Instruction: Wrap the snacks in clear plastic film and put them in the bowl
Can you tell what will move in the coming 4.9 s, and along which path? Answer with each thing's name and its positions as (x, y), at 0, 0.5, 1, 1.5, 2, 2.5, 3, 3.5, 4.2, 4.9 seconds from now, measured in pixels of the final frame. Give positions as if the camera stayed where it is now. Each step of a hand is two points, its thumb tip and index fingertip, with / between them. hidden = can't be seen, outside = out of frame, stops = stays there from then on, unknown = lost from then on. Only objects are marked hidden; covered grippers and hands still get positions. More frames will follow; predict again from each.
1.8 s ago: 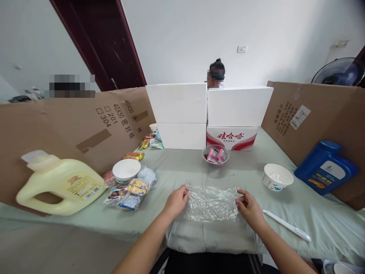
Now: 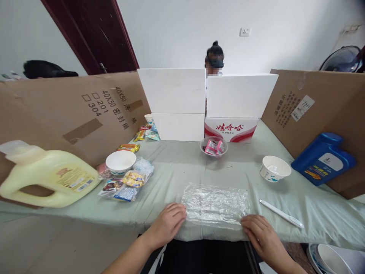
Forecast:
clear plastic film sheet: (216, 206) (216, 196) (216, 196) (216, 195) (220, 197) (229, 220) (217, 202) (215, 202) (217, 202) (217, 210)
left hand: (182, 217)/(187, 219) (195, 209)/(193, 204) (191, 186)/(191, 188) (197, 184)/(195, 183) (211, 204)/(208, 187) (219, 208)/(219, 199) (209, 211)/(219, 205) (209, 208)/(216, 204) (214, 213)/(215, 208) (212, 211)/(214, 206)
right hand: (246, 228)/(240, 226) (242, 196)/(239, 197) (242, 193)/(242, 195) (235, 192)/(236, 188) (228, 212)/(233, 191) (260, 248)/(251, 242) (220, 188)/(220, 192) (216, 185)/(216, 188) (219, 186)/(218, 178) (226, 233)/(215, 222)

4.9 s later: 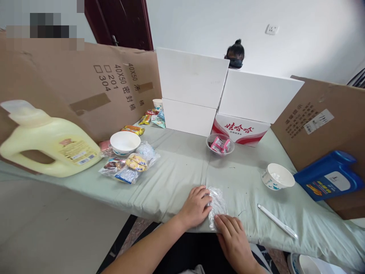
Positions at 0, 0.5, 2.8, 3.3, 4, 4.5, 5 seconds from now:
clear plastic film sheet: (137, 162) (137, 162) (137, 162) (169, 177) (215, 197) (208, 196) (208, 197)
yellow snack packets: (136, 162) (136, 162) (136, 162) (167, 178) (214, 201) (208, 206) (207, 201)
white utility knife: (278, 221) (278, 221) (278, 221) (272, 215) (266, 209) (247, 209) (230, 208)
left hand: (211, 207)/(214, 203) (204, 204)/(213, 187) (200, 206)/(207, 205) (146, 176)/(156, 159) (211, 201)/(214, 187) (208, 215)/(211, 198) (203, 208)/(200, 189)
right hand: (221, 231)/(213, 219) (219, 201)/(212, 200) unknown

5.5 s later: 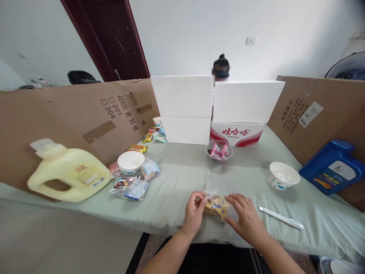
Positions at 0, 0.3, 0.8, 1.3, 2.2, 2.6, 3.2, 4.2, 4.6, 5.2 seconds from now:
clear plastic film sheet: (216, 202) (226, 202) (216, 202) (222, 201) (217, 209) (221, 213) (214, 202) (222, 212) (212, 213) (214, 214)
yellow snack packets: (216, 206) (221, 204) (222, 207) (222, 206) (227, 216) (213, 207) (221, 142) (218, 143) stops
left hand: (204, 199)/(203, 201) (189, 198)/(187, 196) (193, 191)/(193, 190) (210, 199)/(214, 195) (229, 234)/(231, 202) (214, 220)/(212, 199) (221, 142)/(218, 138) (201, 206)/(205, 201) (210, 218)/(214, 214) (211, 197)/(211, 184)
right hand: (229, 211)/(228, 199) (239, 203)/(239, 195) (239, 196)/(237, 198) (229, 201)/(226, 195) (237, 204)/(229, 196) (234, 208)/(227, 199) (234, 207)/(227, 198) (231, 211)/(225, 201) (211, 215)/(212, 193) (218, 206)/(220, 188)

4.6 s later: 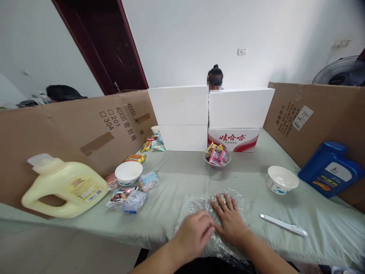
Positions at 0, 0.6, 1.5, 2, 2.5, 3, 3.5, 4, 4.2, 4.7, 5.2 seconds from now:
clear plastic film sheet: (212, 222) (214, 223) (216, 223) (211, 217) (206, 217) (217, 222) (208, 222) (212, 221) (213, 214) stops
left hand: (210, 228)/(214, 224) (211, 205)/(211, 192) (182, 248)/(190, 252) (184, 208)/(185, 205) (179, 205)/(178, 196) (211, 228)/(213, 207) (196, 231)/(196, 205) (180, 237)/(186, 235) (182, 218)/(185, 219) (185, 205)/(185, 207) (207, 213)/(205, 200)
right hand: (212, 225)/(211, 201) (218, 214)/(220, 195) (252, 264)/(242, 259) (237, 205)/(234, 197) (233, 208)/(230, 199) (244, 210)/(241, 201) (221, 235)/(224, 207) (248, 246)/(239, 241) (245, 227)/(241, 227) (238, 207)/(239, 209) (209, 227)/(209, 206)

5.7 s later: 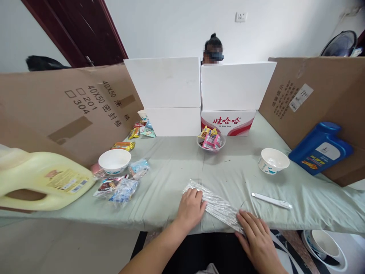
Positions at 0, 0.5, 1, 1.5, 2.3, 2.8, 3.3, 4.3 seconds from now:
clear plastic film sheet: (218, 206) (226, 213) (220, 196) (223, 200) (226, 199) (225, 205) (221, 196) (222, 196)
left hand: (205, 199)/(203, 193) (224, 217)/(230, 204) (219, 214)/(228, 207) (218, 192)/(221, 192) (222, 194)/(228, 185) (223, 200)/(229, 191) (219, 194)/(225, 176) (217, 198)/(219, 200)
right hand: (240, 232)/(236, 214) (247, 252)/(238, 251) (222, 181)/(220, 181) (222, 181)/(221, 180) (227, 231)/(221, 211) (231, 223)/(220, 216) (225, 189)/(220, 188) (223, 185)/(224, 186)

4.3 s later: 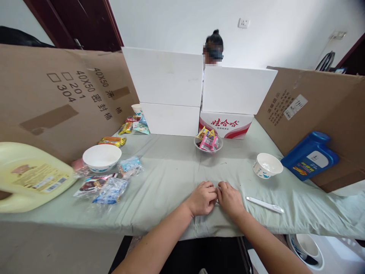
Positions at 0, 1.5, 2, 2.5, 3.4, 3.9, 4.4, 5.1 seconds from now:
white utility knife: (265, 205) (265, 205) (265, 205) (265, 205) (265, 205) (265, 205) (265, 205) (253, 200)
white paper bowl with blue print: (102, 158) (102, 158) (102, 158) (115, 155) (185, 137) (155, 142) (114, 160) (114, 160)
film-wrapped light blue and orange snacks: (130, 167) (130, 167) (130, 167) (142, 166) (180, 192) (180, 192) (180, 192) (201, 190)
left hand: (213, 201)/(215, 204) (213, 196)/(214, 196) (185, 193)/(187, 184) (145, 168)/(146, 167) (177, 163)/(180, 159) (169, 150)/(166, 146) (182, 178)/(182, 157) (194, 199)/(199, 194)

